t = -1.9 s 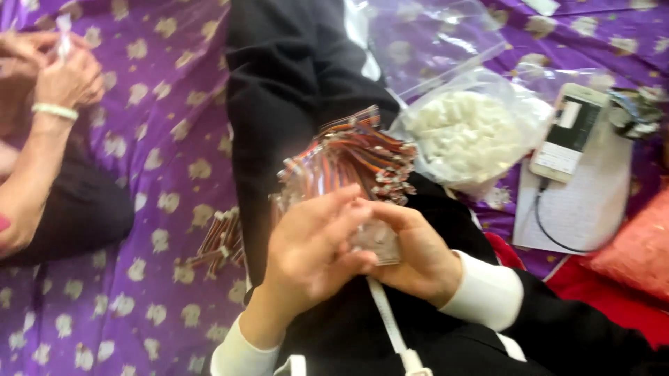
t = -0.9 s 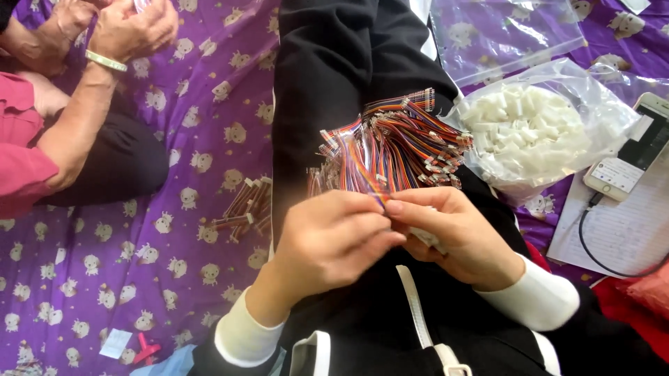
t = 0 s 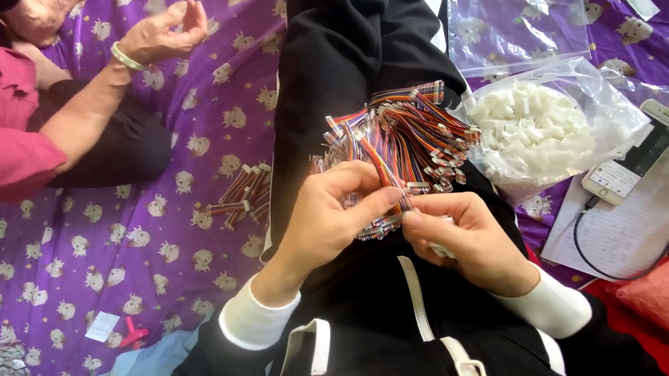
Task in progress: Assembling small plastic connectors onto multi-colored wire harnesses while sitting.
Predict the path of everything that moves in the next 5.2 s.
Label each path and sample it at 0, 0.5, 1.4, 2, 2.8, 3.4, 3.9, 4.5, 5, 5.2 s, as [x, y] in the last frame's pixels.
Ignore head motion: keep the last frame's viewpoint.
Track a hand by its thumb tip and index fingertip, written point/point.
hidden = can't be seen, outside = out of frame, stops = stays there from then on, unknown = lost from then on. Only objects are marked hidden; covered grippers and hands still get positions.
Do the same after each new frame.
handful of white plastic connectors: [439, 240] [425, 233] [442, 201] [443, 219] [450, 213] [447, 211] [450, 210] [442, 202] stops
multi-colored wire harness: [383, 172] [376, 188] [396, 186] [391, 207] [390, 220] [392, 220] [390, 213] [388, 203] stops
left hand: [392, 199]/[392, 198] [369, 162]/[394, 160] [397, 200]/[409, 200] [384, 219]/[391, 226] [380, 225]/[381, 233] [380, 224]/[382, 235] [383, 225]/[382, 234] [381, 215]/[378, 228] [380, 200]/[373, 224] [384, 209]/[397, 217]
right hand: [412, 221]/[397, 226] [398, 231]/[387, 238] [447, 149]/[402, 159] [415, 198]/[406, 195] [423, 216]/[404, 199] [417, 217]/[404, 201] [417, 211]/[404, 198] [406, 209]/[398, 193] [412, 206]/[403, 194] [413, 207]/[405, 197]

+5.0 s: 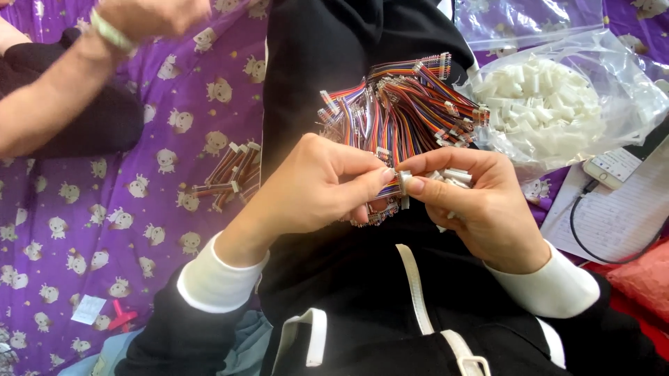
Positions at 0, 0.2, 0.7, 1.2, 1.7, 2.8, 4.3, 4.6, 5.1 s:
handful of white plastic connectors: [453, 183] [453, 184] [447, 186] [436, 191] [443, 185] [435, 187] [419, 209] [424, 200] [432, 186]
multi-colored wire harness: [389, 188] [392, 187] [389, 187] [382, 187] [384, 176] [382, 178] [187, 212] stops
multi-colored wire harness: hidden hidden hidden hidden hidden hidden [358, 98] [414, 137] [376, 136]
small white plastic connector: [405, 184] [405, 183] [400, 185] [394, 187] [401, 174] [394, 176] [170, 204] stops
left hand: [382, 180]/[374, 207] [387, 191]/[400, 199] [378, 194]/[362, 208] [374, 193]/[361, 216] [383, 178]/[376, 184] [377, 183]/[370, 195] [325, 111]/[331, 117] [369, 160]/[367, 188] [398, 169]/[412, 147]
right hand: [415, 188]/[405, 175] [417, 189]/[408, 178] [408, 193]/[400, 177] [397, 195]/[389, 178] [407, 184]/[404, 167] [403, 182]/[395, 167] [391, 163]/[360, 153] [396, 162]/[389, 184] [395, 194]/[389, 199]

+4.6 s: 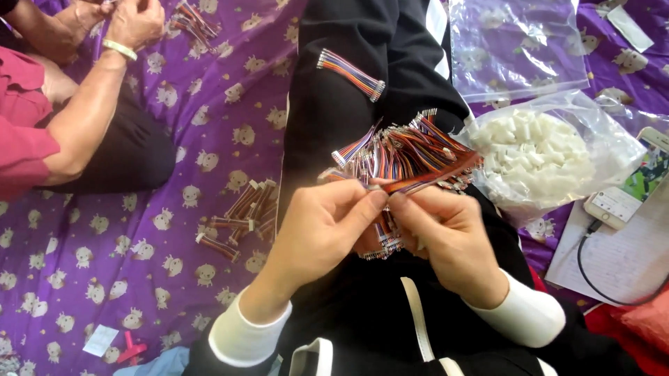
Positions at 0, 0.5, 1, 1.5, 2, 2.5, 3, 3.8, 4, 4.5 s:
handful of white plastic connectors: [427, 238] [435, 226] [447, 218] [463, 207] [445, 230] [450, 221] [434, 235] [463, 225] [462, 226] [459, 218]
multi-colored wire harness: [418, 183] [385, 180] [381, 235] [402, 207] [407, 199] [395, 202] [397, 204] [401, 231] stops
small white plastic connector: hidden hidden hidden hidden hidden [433, 202] [427, 210] [417, 223] [414, 225] [411, 222]
left hand: [379, 201]/[376, 226] [404, 210]/[416, 191] [396, 207]/[415, 203] [413, 217]/[418, 227] [410, 216]/[418, 214] [386, 214]/[399, 207] [389, 215]/[403, 215] [391, 237]/[391, 246] [391, 236]/[390, 246] [388, 232]/[384, 245]
right hand: [402, 203]/[395, 222] [401, 231]/[396, 236] [417, 240]/[401, 234] [417, 199]/[411, 200] [429, 186]/[413, 190] [449, 195]/[428, 192] [415, 203]/[392, 203] [433, 227]/[417, 217] [431, 228]/[415, 217] [426, 227]/[412, 216]

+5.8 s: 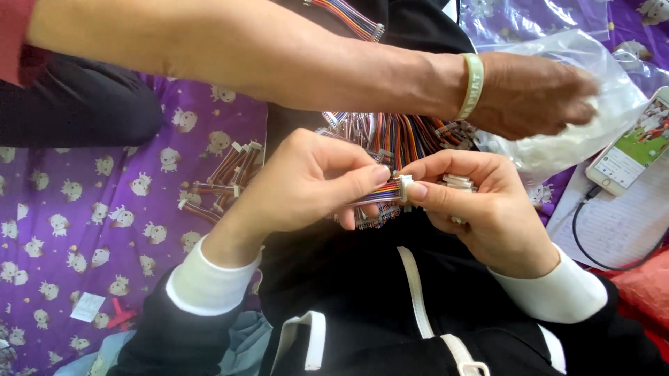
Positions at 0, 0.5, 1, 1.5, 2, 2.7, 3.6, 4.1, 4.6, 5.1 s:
handful of white plastic connectors: [457, 190] [454, 184] [444, 191] [443, 197] [445, 197] [448, 189] [439, 191] [475, 188] [439, 199] [433, 190]
multi-colored wire harness: [382, 193] [392, 187] [387, 187] [387, 206] [383, 192] [391, 178] [378, 196] [290, 191] [201, 186] [201, 186]
multi-colored wire harness: [334, 118] [334, 118] [334, 118] [334, 118] [334, 118] [334, 118] [334, 118] [334, 118] [320, 70] [394, 127]
small white plastic connector: [406, 188] [404, 185] [398, 187] [398, 204] [395, 192] [404, 176] [393, 190] hidden hidden hidden
left hand: [379, 178]/[382, 198] [385, 198]/[380, 220] [379, 199]/[360, 219] [379, 210]/[371, 229] [372, 198]/[363, 208] [380, 183]/[373, 187] [369, 187]/[369, 197] [250, 152]/[251, 157] [299, 101]/[303, 107] [398, 174]/[411, 157]
right hand: [419, 192]/[407, 181] [415, 190]/[406, 179] [403, 195]/[397, 184] [413, 211]/[399, 200] [401, 204]/[396, 186] [411, 187]/[407, 175] [399, 199]/[393, 188] [470, 148]/[449, 136] [411, 160]/[377, 146] [396, 199]/[385, 204]

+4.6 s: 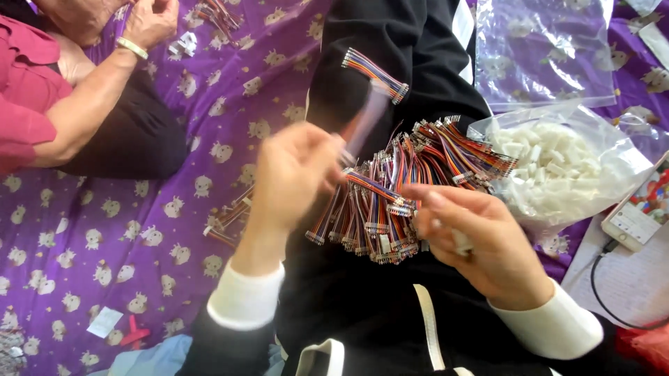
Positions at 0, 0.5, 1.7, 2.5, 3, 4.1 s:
handful of white plastic connectors: [460, 240] [455, 231] [487, 239] [486, 228] [474, 213] [481, 242]
multi-colored wire harness: [363, 123] [423, 174] [423, 242] [427, 205] [433, 205] [420, 237]
left hand: [339, 144]/[341, 150] [424, 215]/[436, 201] [443, 235]/[456, 237] [415, 216]/[425, 215] [428, 220]/[433, 196] [416, 241]/[415, 247]
right hand: [436, 203]/[404, 187] [420, 236]/[409, 241] [463, 206]/[448, 223] [469, 197]/[445, 171] [453, 192]/[453, 183] [451, 237]/[437, 223]

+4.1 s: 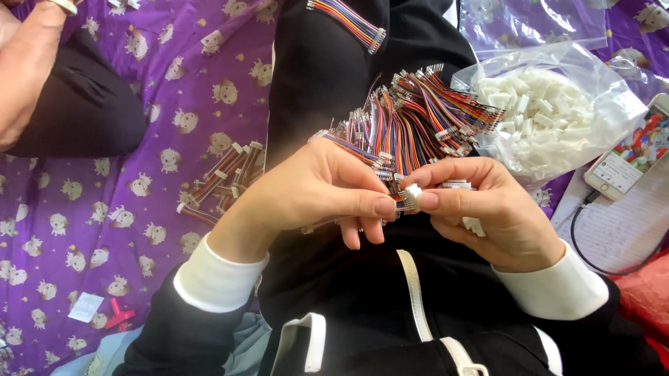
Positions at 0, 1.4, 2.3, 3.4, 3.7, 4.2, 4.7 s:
handful of white plastic connectors: [462, 204] [460, 198] [444, 193] [443, 192] [448, 191] [441, 190] [446, 187]
multi-colored wire harness: [395, 204] [393, 203] [384, 194] [385, 185] [385, 178] [386, 182] [391, 176]
small white plastic connector: [413, 195] [409, 192] [396, 191] [396, 183] [405, 175] [399, 180] [405, 173]
left hand: [391, 208]/[391, 215] [383, 209]/[383, 219] [378, 195]/[372, 219] [380, 193]/[370, 213] [384, 185]/[382, 188] [374, 181]/[366, 189] [386, 177]/[378, 185]
right hand: [430, 201]/[415, 186] [427, 196]/[411, 180] [402, 201]/[398, 190] [404, 194]/[399, 178] [412, 184]/[409, 168] [410, 188]/[402, 173] [414, 181]/[409, 166]

